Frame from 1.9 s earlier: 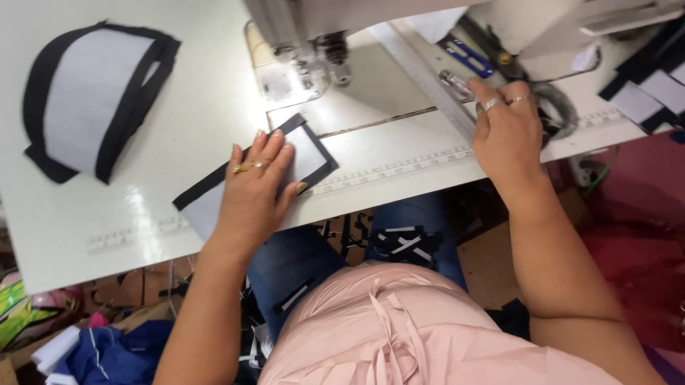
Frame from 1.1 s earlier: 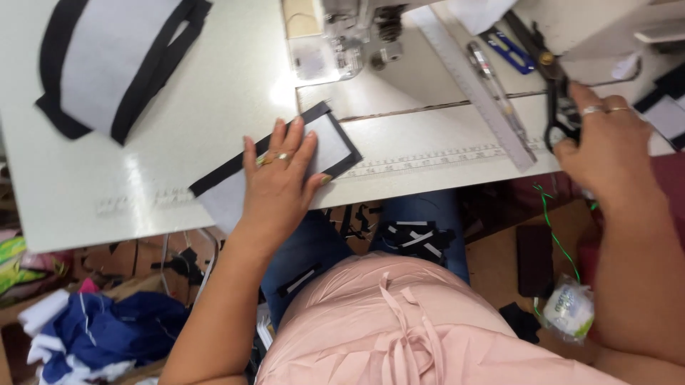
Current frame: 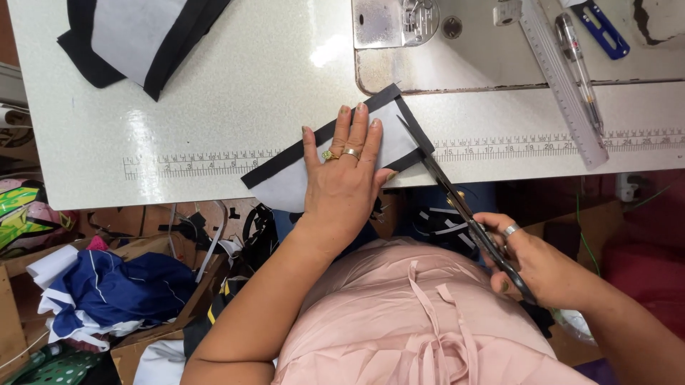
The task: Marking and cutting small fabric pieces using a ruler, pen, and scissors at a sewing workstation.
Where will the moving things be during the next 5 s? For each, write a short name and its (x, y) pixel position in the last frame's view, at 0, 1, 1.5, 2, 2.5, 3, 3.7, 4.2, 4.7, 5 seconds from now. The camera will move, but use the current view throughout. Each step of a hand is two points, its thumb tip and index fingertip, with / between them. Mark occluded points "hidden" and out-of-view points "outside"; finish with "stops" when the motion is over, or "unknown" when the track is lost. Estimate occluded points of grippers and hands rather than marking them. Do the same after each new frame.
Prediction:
grey fabric piece with black edges: (337, 155) (345, 157) (347, 162) (327, 151) (293, 134) (299, 102) (381, 137) (388, 151) (385, 139) (385, 140)
large black scissors: (462, 203) (452, 195) (448, 189) (478, 177) (497, 210) outside (653, 35) stops
left hand: (390, 170)/(377, 124) (399, 179)/(389, 130) (405, 186)/(394, 135) (352, 180)/(389, 131) (342, 154)/(340, 127) (318, 160)/(342, 134) (404, 196)/(422, 149) (351, 185)/(350, 175) (341, 156)/(338, 149) (340, 156)/(340, 148)
right hand: (485, 281)/(476, 219) (473, 273)/(468, 222) (464, 262)/(462, 221) (491, 249)/(485, 212) (541, 285)/(520, 229) (642, 197)/outside (448, 182)/(458, 150) (442, 172)/(431, 171) (443, 138)/(440, 131) (441, 136)/(439, 131)

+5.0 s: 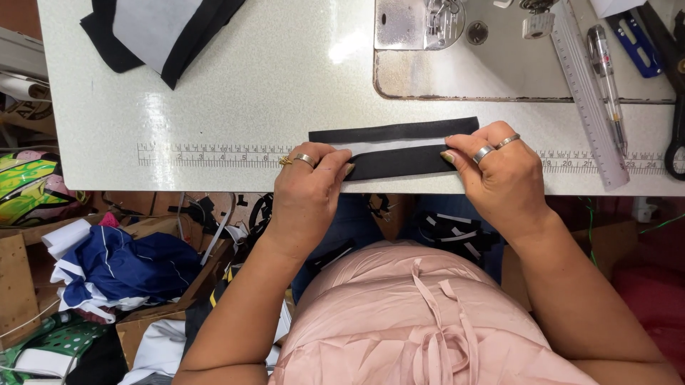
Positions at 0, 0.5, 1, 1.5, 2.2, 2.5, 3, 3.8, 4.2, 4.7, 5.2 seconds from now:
grey fabric piece with black edges: (394, 148) (394, 147) (395, 152) (396, 149) (396, 151) (404, 149) (416, 154) (412, 163) (410, 162) (406, 161) (412, 162)
left hand: (347, 161)/(347, 153) (345, 163)/(367, 153) (344, 160)/(355, 142) (420, 231)/(407, 175) (376, 214)/(354, 165) (355, 158)/(367, 128) (374, 146)/(376, 160) (356, 156)/(361, 154) (358, 153)/(362, 152) (358, 152)/(360, 151) (410, 194)/(416, 159)
right hand: (451, 148)/(450, 142) (451, 150)/(450, 144) (396, 200)/(380, 170) (397, 201)/(382, 171) (457, 202)/(449, 170) (432, 155)/(437, 117) (435, 153)/(443, 163) (465, 159)/(465, 152) (462, 156)/(464, 148) (399, 209)/(393, 167) (397, 208)/(396, 165)

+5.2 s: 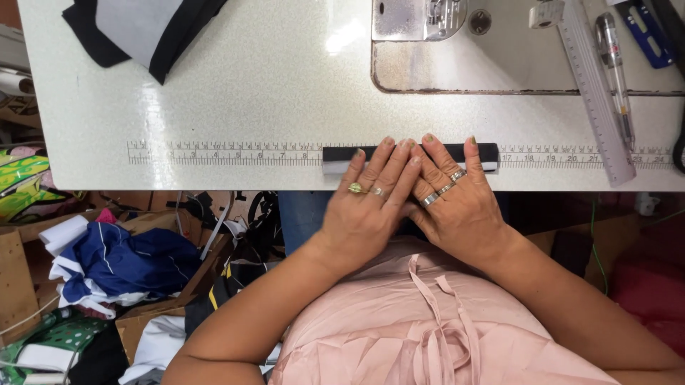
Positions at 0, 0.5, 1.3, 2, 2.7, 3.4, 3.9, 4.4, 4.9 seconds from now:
grey fabric piece with black edges: (410, 158) (414, 157) (412, 157) (392, 121) (335, 109) (336, 109) (335, 112) (333, 108) (337, 106)
metal ruler: (595, 88) (595, 88) (595, 88) (595, 88) (576, 81) (517, 207) (356, 172) (354, 165) (359, 160)
clear ballpoint pen: (615, 78) (615, 78) (615, 78) (625, 78) (587, 162) (624, 238) (417, 194) (403, 114) (407, 113)
left hand: (409, 192)/(415, 155) (397, 215)/(379, 150) (398, 200)/(380, 144) (363, 159)/(348, 152) (347, 149)/(346, 114) (346, 149)/(317, 98) (346, 149)/(311, 98) (362, 161)/(308, 90) (363, 160)/(310, 88)
right hand: (396, 205)/(393, 161) (452, 205)/(455, 165) (522, 190)/(528, 151) (634, 114)/(638, 91) (592, 178)/(607, 148) (581, 258)/(560, 227) (410, 216)/(399, 198) (408, 148)/(399, 123) (408, 151)/(398, 130)

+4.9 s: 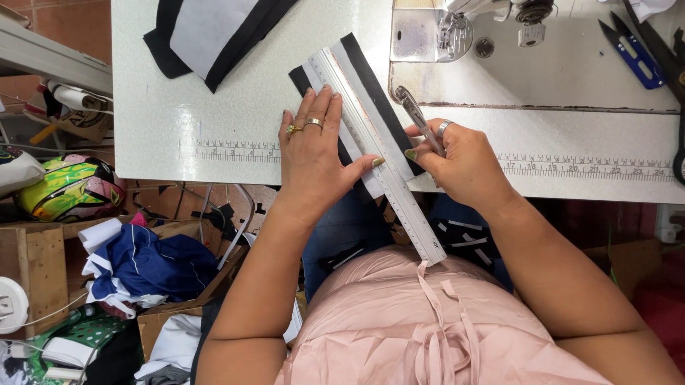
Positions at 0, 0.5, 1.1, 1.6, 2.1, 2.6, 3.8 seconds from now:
clear ballpoint pen: (421, 121) (468, 155) (395, 68) (390, 65) (459, 165) (414, 86) (514, 212)
right hand: (421, 155)/(413, 136) (415, 125)/(400, 109) (362, 63)/(355, 56) (359, 60)/(350, 54) (416, 160)/(404, 153) (382, 87)/(372, 76) (464, 215)/(445, 206)

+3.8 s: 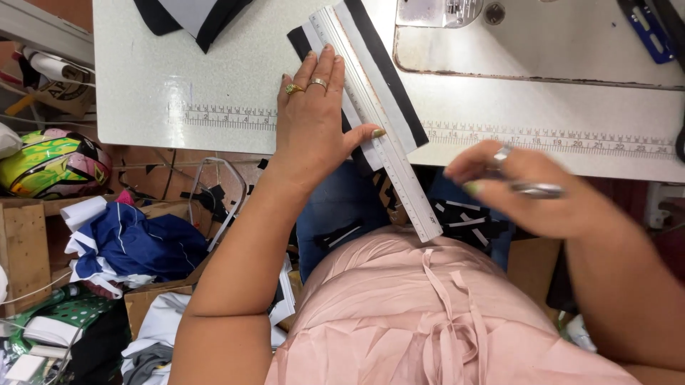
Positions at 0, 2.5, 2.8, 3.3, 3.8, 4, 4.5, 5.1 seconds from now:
grey fabric piece with black edges: hidden (343, 90) (334, 92) (338, 99) (334, 109) (329, 122) (327, 124) (334, 132)
large black scissors: outside outside outside outside outside (519, 233) (439, 182) (431, 167)
metal ruler: (376, 124) (574, 88) stops
clear ballpoint pen: (519, 188) (655, 95) (636, 48) (642, 79) stops
left hand: (381, 131)/(339, 60) (342, 64)/(341, 46) (380, 120)/(384, 70) (389, 120)/(385, 73) (384, 121)/(371, 70) (373, 137)/(360, 86) (374, 145)/(357, 91) (391, 159)/(373, 105)
right hand: (470, 188)/(451, 179) (671, 129)/(681, 92) (636, 77)/(647, 39) outside (674, 227)/(651, 219) (581, 276)/(526, 254) (444, 259)/(453, 200) (432, 233)/(443, 191)

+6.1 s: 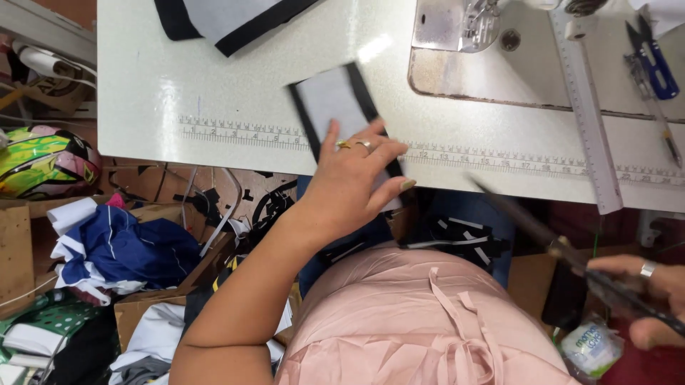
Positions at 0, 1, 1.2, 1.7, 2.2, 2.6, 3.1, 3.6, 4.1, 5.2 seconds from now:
grey fabric piece with black edges: (348, 134) (364, 137) (365, 137) (375, 146) (375, 148) (323, 99) (341, 113) (411, 137) stops
large black scissors: (567, 255) (476, 198) (475, 197) (471, 185) (468, 179) outside outside outside stops
left hand: (405, 182)/(406, 152) (385, 167)/(408, 141) (384, 172)/(407, 144) (391, 181)/(415, 163) (402, 190)/(416, 167) (460, 166)/(455, 103) (388, 198)/(374, 114) (410, 186)/(441, 152) (375, 162)/(377, 151) (369, 147)/(396, 137)
right hand: (631, 337)/(586, 263) (479, 271)/(483, 214) (480, 269)/(483, 227) (469, 252)/(475, 213) (465, 244)/(471, 214) (650, 238)/outside outside (472, 187)/(479, 165) (475, 154)/(468, 157) (469, 137)/(466, 135)

